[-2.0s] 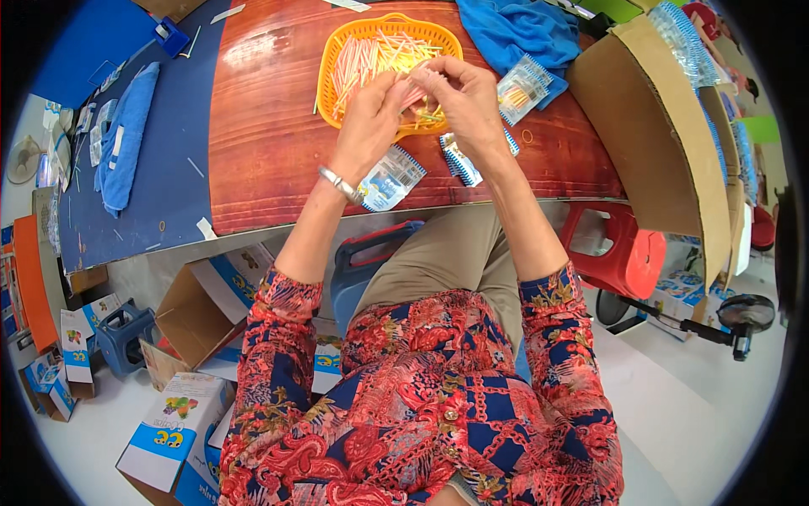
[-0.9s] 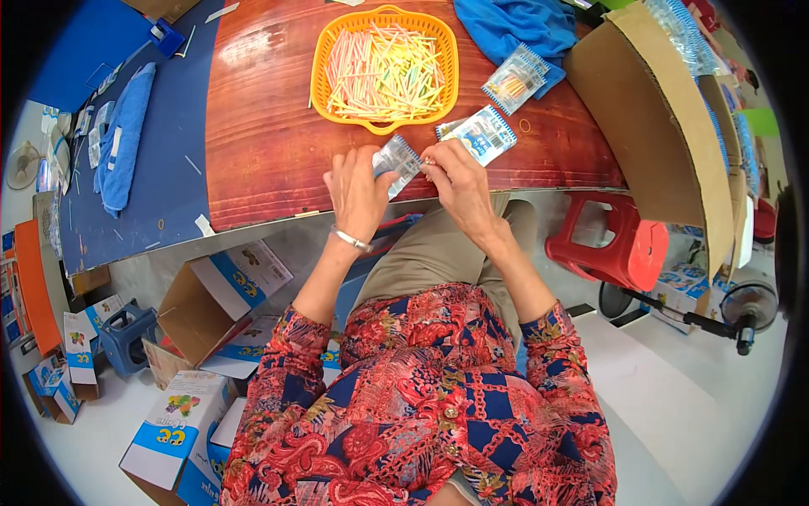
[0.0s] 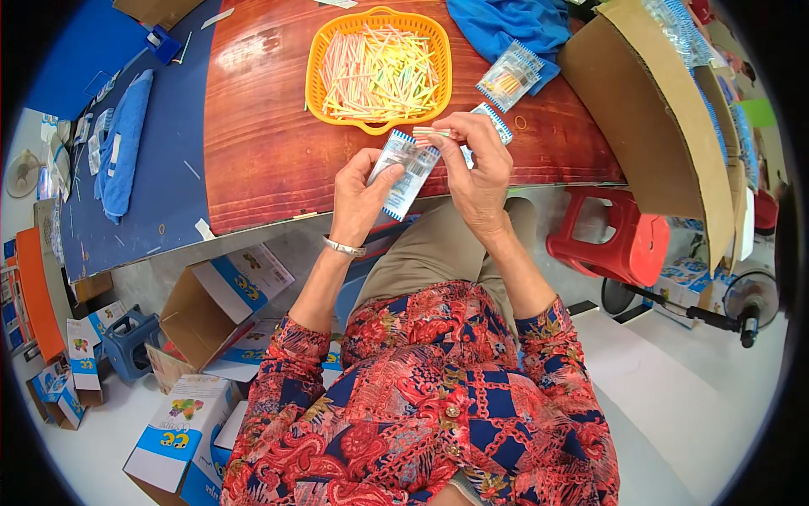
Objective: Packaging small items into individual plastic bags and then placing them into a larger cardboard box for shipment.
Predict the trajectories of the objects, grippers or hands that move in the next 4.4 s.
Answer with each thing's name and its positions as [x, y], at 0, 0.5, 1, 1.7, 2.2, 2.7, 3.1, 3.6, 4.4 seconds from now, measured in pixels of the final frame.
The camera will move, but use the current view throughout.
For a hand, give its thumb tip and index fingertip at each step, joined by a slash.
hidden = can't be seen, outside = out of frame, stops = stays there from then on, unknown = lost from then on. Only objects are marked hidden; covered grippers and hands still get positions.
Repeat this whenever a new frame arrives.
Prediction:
clear bag with blue striped edges: [404, 173] [408, 172] [419, 176] [449, 150] [502, 94] stops
bundle of pink sticks: [434, 134] [444, 133] [438, 140] [449, 158] [502, 96] stops
clear bag with blue striped edges: hidden hidden hidden hidden [482, 131] [476, 136] [477, 147] [455, 147] [399, 167]
left hand: [396, 162]/[400, 161] [389, 164]/[398, 164] [399, 163]/[407, 154] [410, 159]/[415, 152] [473, 147]/[468, 119] [470, 150]/[461, 121] [468, 153]/[456, 129] [436, 146]/[429, 146] [385, 155]/[389, 158]
right hand: [436, 136]/[441, 124] [448, 135]/[453, 123] [431, 145]/[428, 141] [466, 128]/[467, 124] [516, 69]/[518, 62] [487, 128]/[490, 120] [497, 127]/[501, 125] [490, 105]/[495, 104] [400, 137]/[406, 137]

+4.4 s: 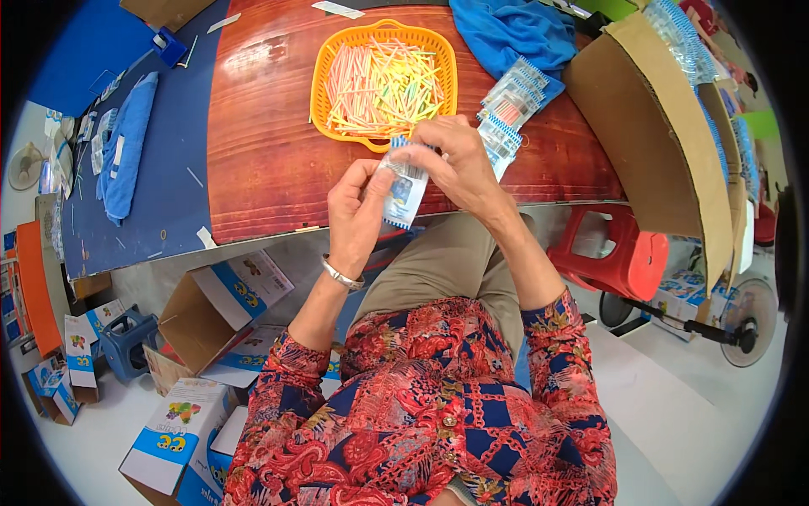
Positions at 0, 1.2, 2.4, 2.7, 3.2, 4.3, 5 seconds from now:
clear bag with blue striped edges: [403, 186] [282, 168] hidden hidden hidden [282, 114] [364, 139]
bundle of pink sticks: hidden [387, 80] [391, 117] [404, 112] [413, 119] [398, 122] [400, 126]
single green stick: [310, 116] [310, 116] hidden hidden hidden [287, 93] hidden
left hand: [389, 172]/[393, 175] [274, 173]/[276, 174] [332, 93]/[327, 86] [303, 91]/[296, 89] [348, 86]/[333, 79] [294, 93]/[292, 91] [388, 123]/[369, 108]
right hand: [405, 156]/[412, 155] [387, 104]/[392, 94] [389, 127]/[399, 116] [401, 126]/[410, 120] [422, 118]/[431, 117] [388, 120]/[392, 123] [394, 118]/[391, 122]

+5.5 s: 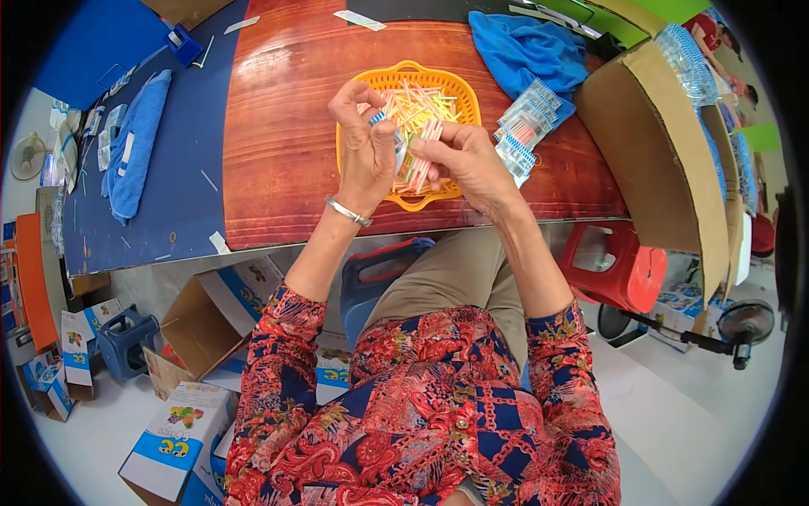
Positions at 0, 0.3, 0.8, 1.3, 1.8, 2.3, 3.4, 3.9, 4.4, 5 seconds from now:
clear bag with blue striped edges: [392, 139] [395, 132] [404, 121] [397, 121] [418, 141] [422, 146] [410, 126] [483, 113] [526, 128] [526, 128]
bundle of pink sticks: [423, 153] [423, 154] [441, 139] [431, 145] [475, 93] [453, 88] [407, 140] [479, 123] [524, 133] [524, 133]
single green stick: hidden hidden hidden hidden [459, 96] [443, 93] hidden hidden hidden hidden
left hand: [392, 119]/[365, 86] [413, 144]/[371, 85] [408, 125]/[391, 103] [385, 118]/[386, 113] [403, 136]/[408, 142] [404, 136]/[411, 124] [385, 114]/[400, 96] [400, 132]/[405, 126] [437, 161]/[437, 152] [458, 156]/[461, 145]
right hand: [416, 142]/[416, 149] [414, 143]/[411, 154] [430, 131]/[426, 135] [427, 137]/[424, 140] [467, 94]/[462, 90] [438, 97]/[435, 92] [430, 116]/[425, 93] [497, 99]/[493, 93] [528, 136]/[538, 129] [517, 164]/[528, 155]

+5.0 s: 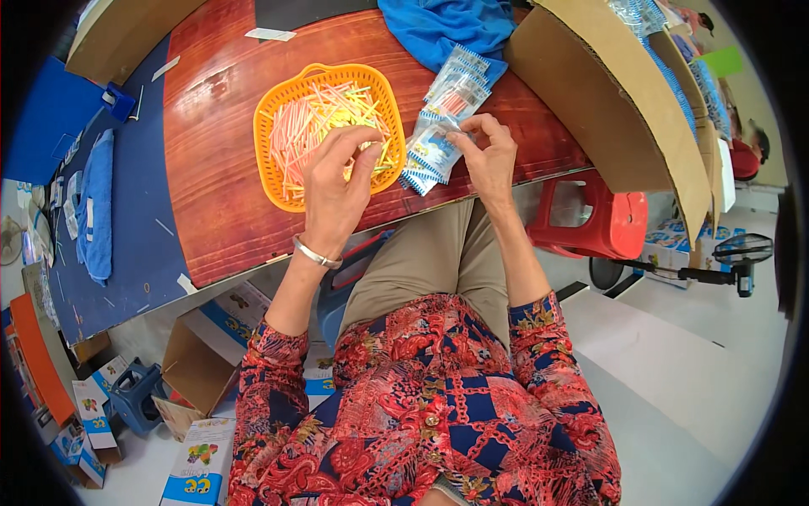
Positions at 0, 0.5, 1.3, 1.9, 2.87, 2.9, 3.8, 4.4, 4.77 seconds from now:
clear bag with blue striped edges: [435, 142] [401, 145] [277, 186] [262, 183] [312, 167] [311, 168] [301, 149] [304, 165] [302, 156]
bundle of pink sticks: hidden hidden hidden [296, 138] [304, 113] [303, 111] [326, 129] [344, 142] [347, 146]
left hand: [376, 147]/[376, 136] [409, 152]/[404, 132] [269, 181]/[277, 181] [252, 182]/[261, 180] [298, 121]/[305, 111] [298, 117]/[308, 109] [349, 143]/[358, 137] [358, 150]/[354, 129] [359, 153]/[331, 113]
right hand: [452, 137]/[462, 126] [422, 142]/[425, 120] [319, 118]/[320, 115] [296, 123]/[292, 119] [314, 126]/[315, 122] [310, 128]/[311, 124] [335, 146]/[342, 144] [345, 137]/[342, 118] [352, 137]/[348, 131]

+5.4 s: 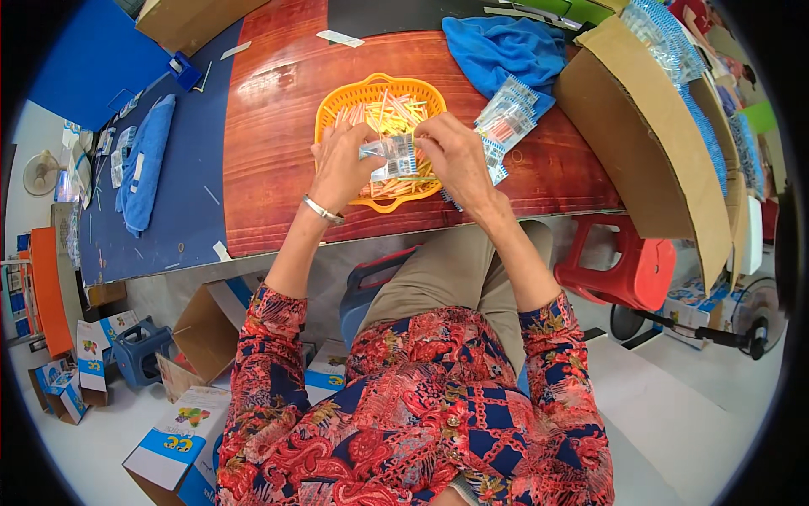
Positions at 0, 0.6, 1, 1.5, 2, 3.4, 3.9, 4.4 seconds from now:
clear bag with blue striped edges: [389, 157] [380, 136] [388, 138] [383, 155] [388, 151] [397, 144] [396, 148] [512, 116]
bundle of pink sticks: [423, 152] [420, 154] [418, 157] [411, 161] [434, 131] [389, 147] [394, 161] [508, 123]
left hand: [372, 157]/[370, 141] [372, 134]/[371, 133] [380, 142]/[378, 137] [382, 139]/[379, 133] [373, 140]/[373, 146] [375, 131]/[391, 134] [375, 133]/[388, 125] [413, 145]/[416, 139]
right hand: [420, 141]/[422, 136] [424, 139]/[425, 135] [423, 141]/[426, 139] [415, 141]/[419, 138] [442, 121]/[442, 119] [394, 147]/[395, 92] [410, 146]/[408, 116] [526, 110]/[526, 104]

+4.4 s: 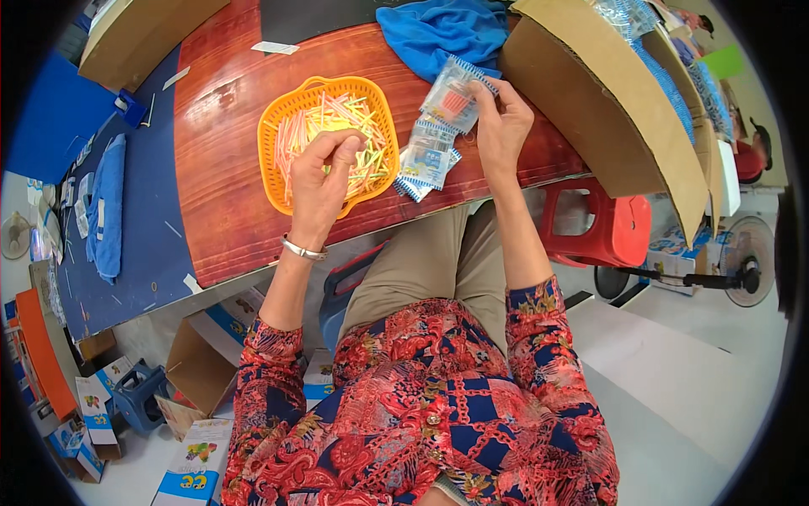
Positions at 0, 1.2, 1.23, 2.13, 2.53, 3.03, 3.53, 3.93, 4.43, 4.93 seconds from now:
clear bag with blue striped edges: [456, 96] [461, 102] [462, 105] [469, 94] [467, 103] [492, 97] [699, 62] [616, 13] [611, 15] [630, 11]
bundle of pink sticks: [454, 104] [456, 114] [457, 117] hidden hidden hidden [696, 64] [612, 20] [608, 19] [624, 12]
small stack of filled bags: [465, 68] [464, 79] [463, 80] [473, 84] [469, 99] [495, 88] [710, 60] [624, 8] [621, 10] [637, 10]
bunch of bags with yellow sticks: hidden hidden hidden hidden [604, 24] [604, 24] [604, 24] [595, 35] [586, 19] [577, 12]
left hand: [357, 143]/[360, 136] [448, 114]/[444, 83] [446, 114]/[441, 82] [471, 107]/[466, 78] [454, 122]/[459, 89] [454, 118]/[469, 90] [636, 23]/[638, 10] [605, 49]/[611, 41] outside outside
right hand: [470, 87]/[470, 81] [464, 107]/[483, 89] [464, 107]/[484, 91] [476, 103]/[486, 95] [462, 117]/[478, 95] [485, 120]/[499, 89] [697, 58]/[694, 58] [614, 9]/[625, 14] [607, 12]/[644, 19] [603, 29]/[599, 31]

